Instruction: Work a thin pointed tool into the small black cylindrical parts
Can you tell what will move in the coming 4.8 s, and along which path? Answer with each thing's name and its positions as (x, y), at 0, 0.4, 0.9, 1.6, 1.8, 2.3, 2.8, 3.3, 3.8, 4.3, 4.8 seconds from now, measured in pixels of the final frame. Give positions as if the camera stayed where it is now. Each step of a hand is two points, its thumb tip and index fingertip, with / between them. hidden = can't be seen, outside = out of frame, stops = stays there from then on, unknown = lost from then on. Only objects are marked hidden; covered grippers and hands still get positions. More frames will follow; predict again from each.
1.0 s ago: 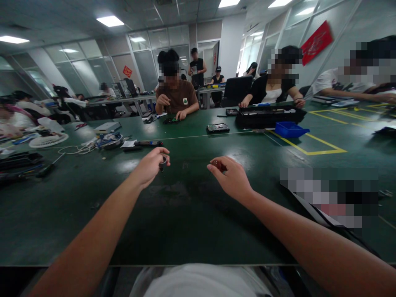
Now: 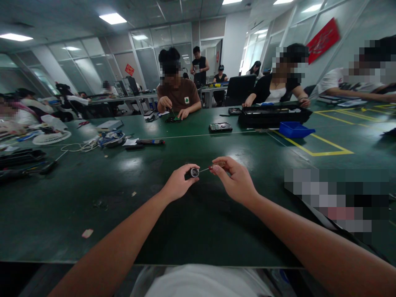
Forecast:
right hand: (214, 167)/(212, 163) (215, 165)/(215, 163) (215, 167)/(213, 166) (214, 168)/(213, 166) (214, 167)/(213, 165) (210, 170)/(217, 174) (216, 164)/(213, 169) (218, 163)/(210, 164) (216, 162)/(211, 164) (216, 162)/(212, 163) (214, 163)/(212, 171)

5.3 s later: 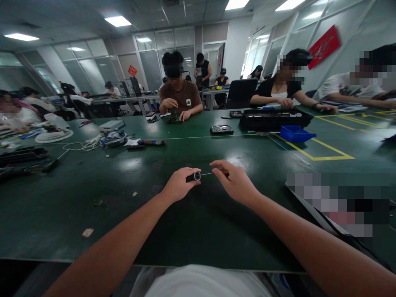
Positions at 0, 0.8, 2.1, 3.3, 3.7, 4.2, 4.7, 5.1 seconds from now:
right hand: (214, 170)/(210, 166) (215, 167)/(211, 168) (215, 172)/(211, 164) (218, 173)/(211, 164) (216, 168)/(213, 163) (221, 162)/(216, 165) stops

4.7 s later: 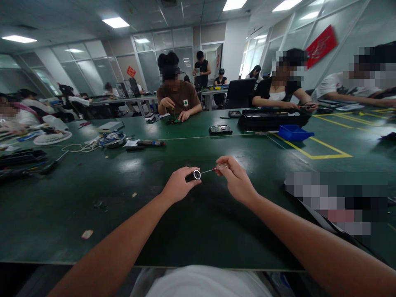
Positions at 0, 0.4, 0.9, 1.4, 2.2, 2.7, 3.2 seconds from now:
black cylindrical part with silver rim: (194, 175) (193, 175) (195, 177) (195, 178) (187, 169) (200, 181) (196, 180)
left hand: (200, 181)/(200, 170) (199, 180)/(200, 169) (200, 182)/(202, 172) (201, 183)/(201, 172) (191, 170)/(191, 161) (204, 183)/(206, 178) (202, 183)/(202, 182)
right hand: (220, 165)/(217, 163) (218, 164)/(216, 163) (224, 158)/(222, 162) (219, 164)/(217, 167) stops

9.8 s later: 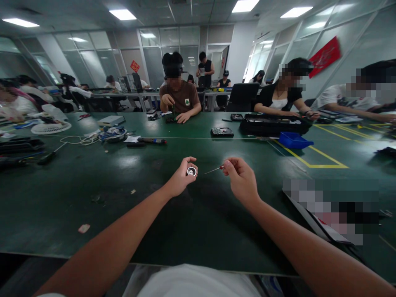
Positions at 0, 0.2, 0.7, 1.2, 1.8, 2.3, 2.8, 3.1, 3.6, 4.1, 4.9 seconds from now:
left hand: (194, 178)/(195, 162) (197, 178)/(197, 168) stops
right hand: (226, 161)/(223, 163) (226, 162)/(223, 158) (222, 166)/(220, 165) (221, 166)/(219, 166) (220, 164)/(220, 167) (219, 163)/(221, 172) (219, 163)/(222, 174) (220, 163)/(221, 172) (219, 164)/(220, 172) (219, 164)/(218, 169) (219, 166)/(216, 168)

